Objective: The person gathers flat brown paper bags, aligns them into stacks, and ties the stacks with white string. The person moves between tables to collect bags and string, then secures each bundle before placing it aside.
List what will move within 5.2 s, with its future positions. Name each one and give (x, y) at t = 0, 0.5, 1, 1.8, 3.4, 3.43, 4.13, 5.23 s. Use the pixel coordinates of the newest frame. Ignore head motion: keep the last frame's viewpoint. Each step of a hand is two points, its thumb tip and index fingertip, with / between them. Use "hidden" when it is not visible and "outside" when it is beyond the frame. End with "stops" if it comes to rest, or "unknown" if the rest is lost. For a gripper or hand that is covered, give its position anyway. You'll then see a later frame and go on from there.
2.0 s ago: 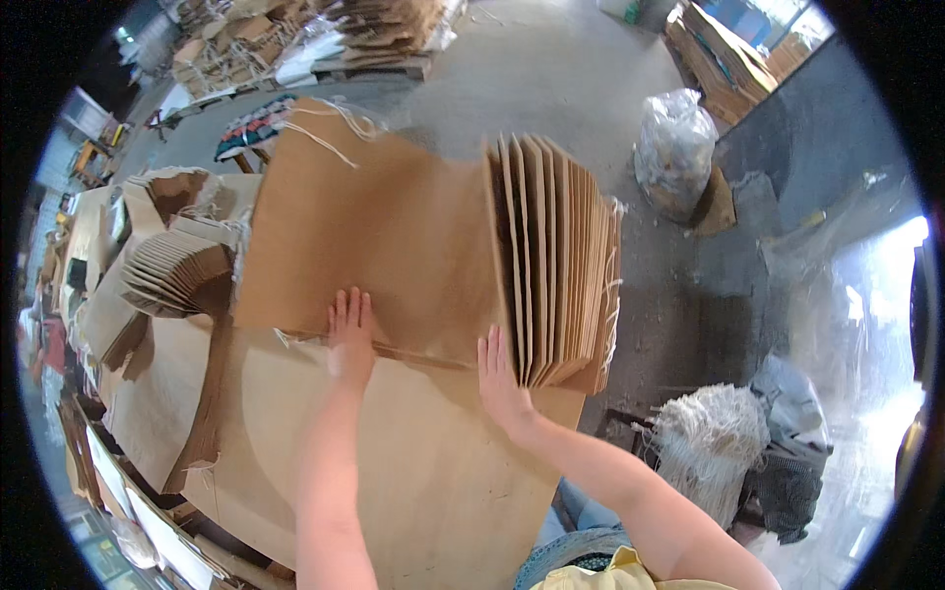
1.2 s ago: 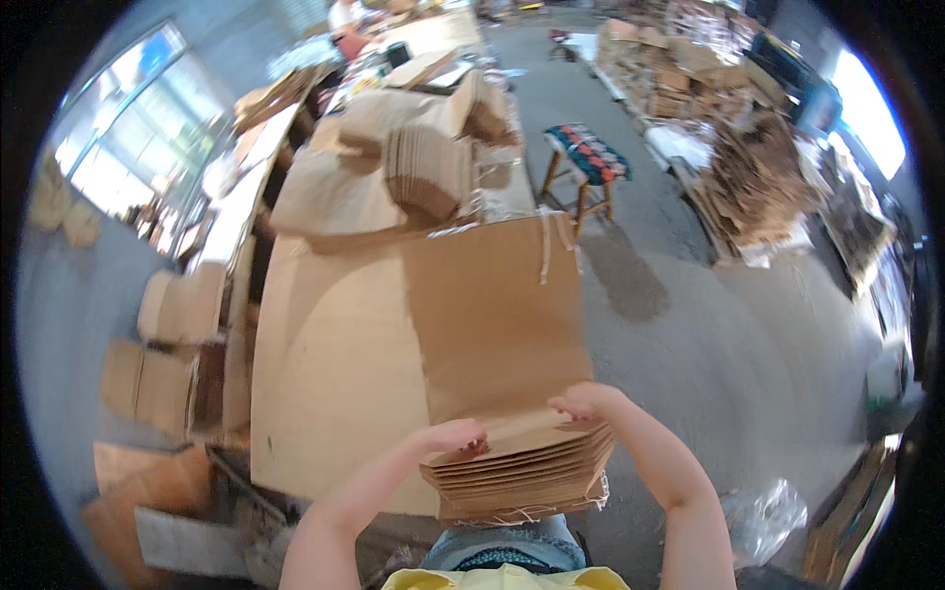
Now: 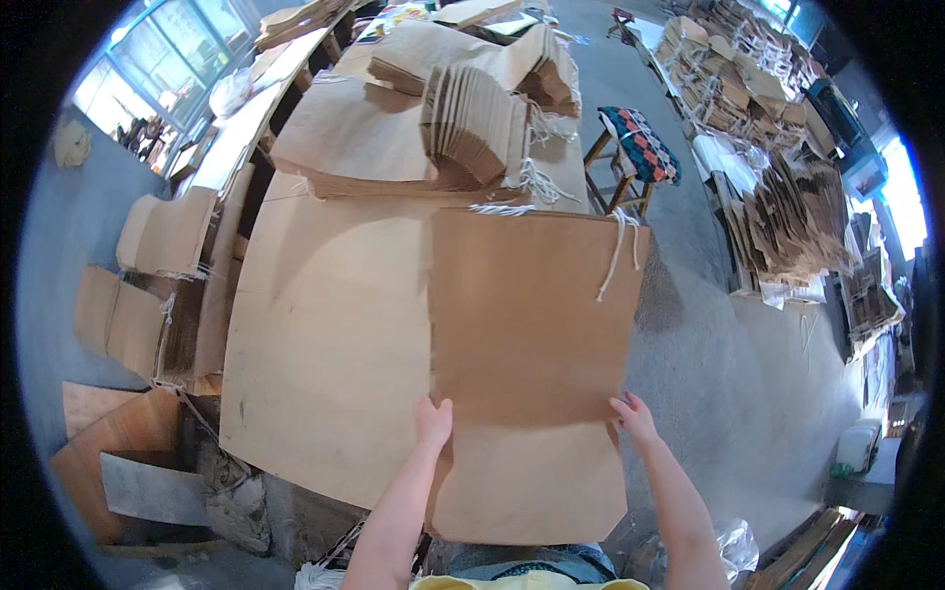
stack of brown paper bags: (532, 376) (505, 390) (503, 383) (502, 374) stops
left hand: (440, 403)/(428, 398) (396, 409)/(397, 416) (408, 404)/(397, 401) (646, 442)/(644, 439) (692, 130)/(692, 134) (693, 124)/(693, 128) (742, 102)/(745, 93) (740, 102)/(746, 95)
right hand: (612, 404)/(616, 397) (585, 411)/(591, 398) (580, 408)/(576, 405) (694, 468)/(690, 465) (737, 139)/(735, 143) (737, 134)/(734, 138) (733, 152)/(731, 155) (734, 156)/(734, 158)

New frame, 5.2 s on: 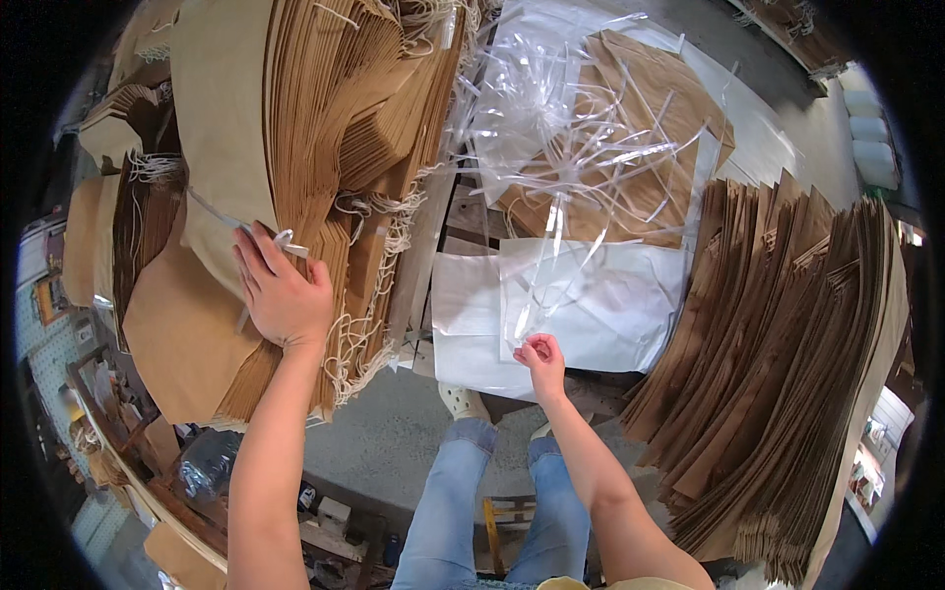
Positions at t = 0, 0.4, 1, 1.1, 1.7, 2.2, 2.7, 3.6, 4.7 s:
white plastic string: (543, 295) (561, 301) (539, 246) (501, 284) (522, 344) (513, 399) (524, 505) outside outside
left hand: (301, 256)/(253, 221) (294, 258)/(248, 222) (303, 254)/(256, 218) (298, 259)/(250, 222) (307, 256)/(257, 218) (310, 254)/(259, 219) (299, 260)/(264, 215) outside outside
right hand: (523, 345)/(527, 338) (547, 337)/(555, 327) (523, 261)/(523, 261) (483, 311)/(478, 313) (504, 317)/(505, 309) (496, 425)/(495, 422) (468, 547)/(471, 544) outside outside

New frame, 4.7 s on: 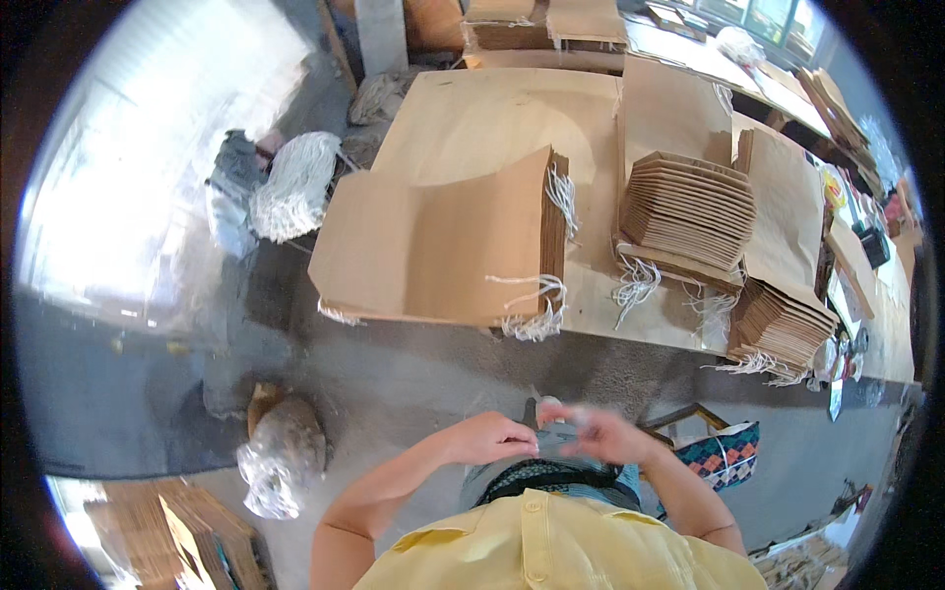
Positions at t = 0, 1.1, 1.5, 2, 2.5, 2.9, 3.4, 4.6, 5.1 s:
stack of brown paper bags: (443, 248) (463, 257) (459, 267) (433, 266) (466, 260) stops
white plastic string: (549, 425) (608, 238) (609, 272) (514, 398) (401, 247) (413, 326) (429, 317) (407, 322) (415, 327)
left hand: (530, 452)/(532, 455) (509, 166)/(511, 173) (508, 185)/(508, 192) (383, 162)/(374, 167) (369, 285)/(375, 288) (397, 325)/(420, 330) (417, 319)/(414, 319) (399, 310)/(404, 312) (403, 322)/(394, 323)
right hand: (563, 437)/(548, 412) (546, 345)/(536, 342) (533, 337)/(520, 341) (429, 396)/(438, 401) (417, 350)/(408, 357) (374, 349)/(366, 356) (415, 328)/(429, 324) (435, 342)/(428, 334) (429, 336)/(416, 334)

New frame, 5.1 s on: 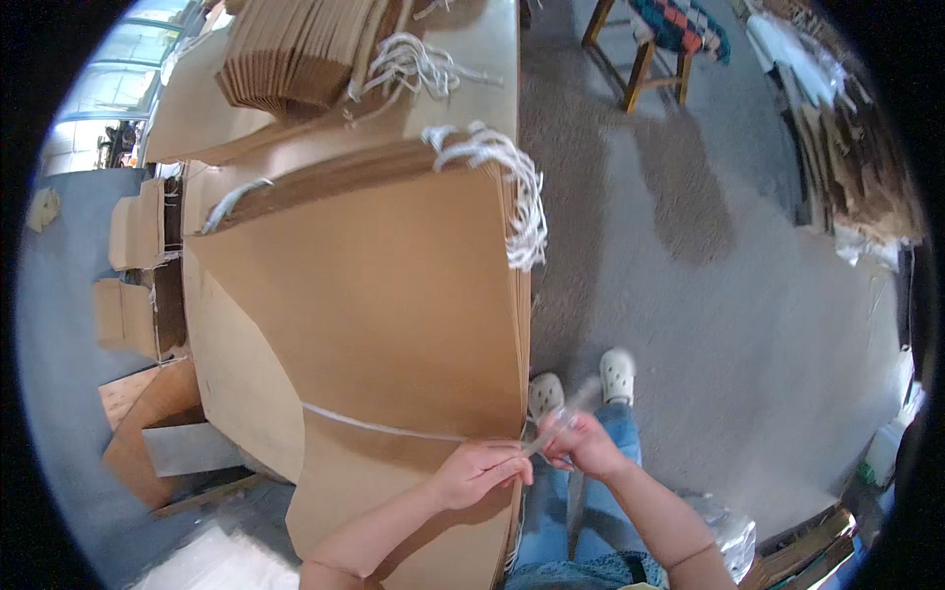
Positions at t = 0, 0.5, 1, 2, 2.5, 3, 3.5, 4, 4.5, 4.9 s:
white plastic string: (534, 442) (516, 466) (504, 452) (504, 470) (530, 476) (531, 461) (522, 482) (519, 448) (524, 443) (559, 455)
left hand: (525, 469)/(528, 480) (453, 466)/(454, 491) (499, 467)/(510, 444) (473, 477)/(478, 486) (505, 500)/(508, 493) (517, 472)/(519, 458) (501, 478)/(509, 471) (500, 462)/(498, 468) (476, 466)/(464, 468) (329, 364)/(333, 376)
right hand: (549, 416)/(547, 437) (552, 477)/(551, 478) (505, 466)/(499, 455) (552, 492)/(508, 477) (514, 496)/(500, 476) (547, 452)/(527, 430) (553, 501)/(541, 490) (524, 461)/(502, 435) (542, 450)/(558, 439) (531, 415)/(541, 409)

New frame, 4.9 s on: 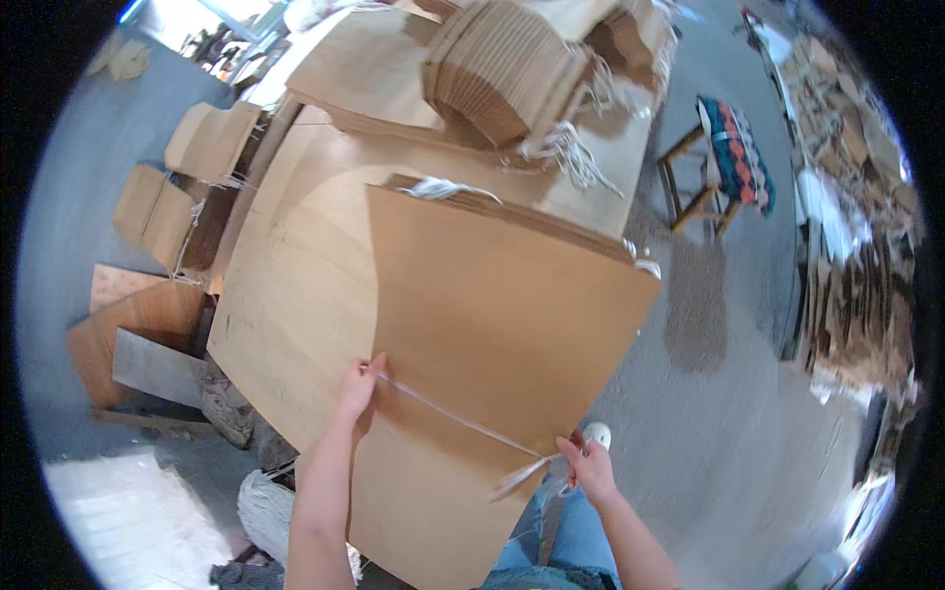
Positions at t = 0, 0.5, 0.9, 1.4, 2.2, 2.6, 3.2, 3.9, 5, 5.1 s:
stack of brown paper bags: (472, 376) (404, 366) (307, 385) (287, 383) stops
stack of brown paper bags: (443, 81) (443, 81) (443, 81) (443, 81) (443, 81) (443, 81) (443, 81) (428, 67) (437, 96) (443, 96)
white plastic string: (569, 479) (536, 391) (499, 386) (690, 455) (848, 358) (758, 334) (626, 57) (571, 41) (594, 68) (594, 67)
left hand: (381, 356)/(374, 368) (351, 385)/(357, 388) (308, 430)/(313, 441) (297, 401)/(285, 395) (584, 415)/(578, 410) (593, 311)/(592, 312) (442, 131)/(452, 139) (501, 117)/(473, 117) (453, 152)/(454, 183) (455, 155)/(455, 186)
right hand: (558, 442)/(561, 442) (515, 372)/(518, 376) (380, 366)/(399, 370) (701, 492)/(703, 495) (817, 343)/(811, 342) (735, 306)/(727, 308) (597, 27)/(592, 34) (528, 57)/(514, 58) (534, 65)/(524, 71) (539, 69)/(529, 74)

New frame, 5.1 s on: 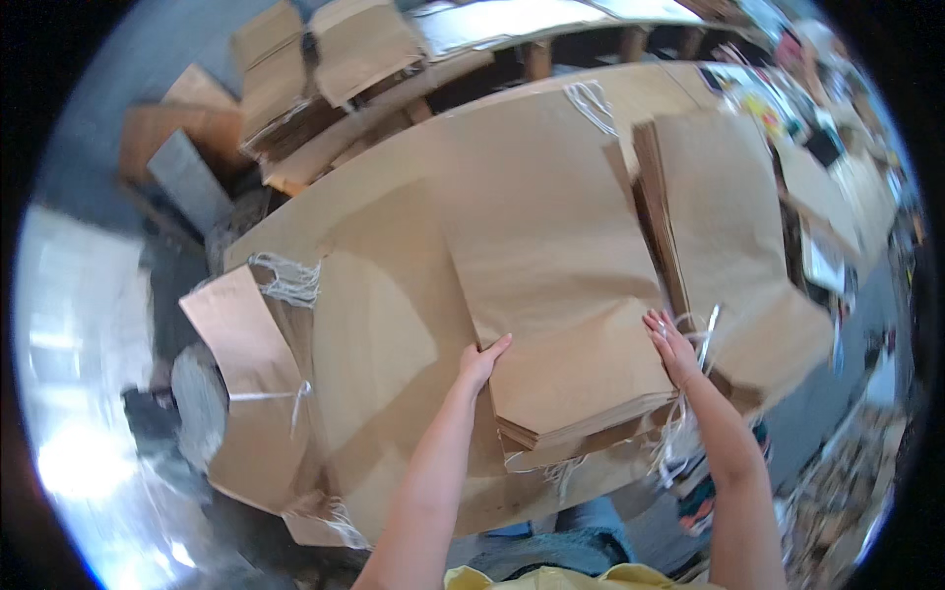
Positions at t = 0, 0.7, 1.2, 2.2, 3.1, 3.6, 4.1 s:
stack of brown paper bags: (554, 280) (441, 393) (444, 400) (523, 413) (474, 395) (450, 422) (481, 441)
white plastic string: (687, 391) (544, 498) (541, 487) (677, 373) (549, 273) (637, 407) (563, 478)
left hand: (507, 341)/(490, 348) (380, 375)/(379, 358) (376, 372)/(369, 351) (444, 332)/(455, 352) (393, 299)/(407, 301) (316, 382)/(317, 390) (355, 496)/(371, 503)
right hand: (651, 340)/(644, 325) (528, 481)/(529, 469) (552, 465)/(540, 459) (790, 374)/(778, 391) (595, 367)/(585, 380) (586, 479)/(584, 490) (563, 480)/(562, 490)

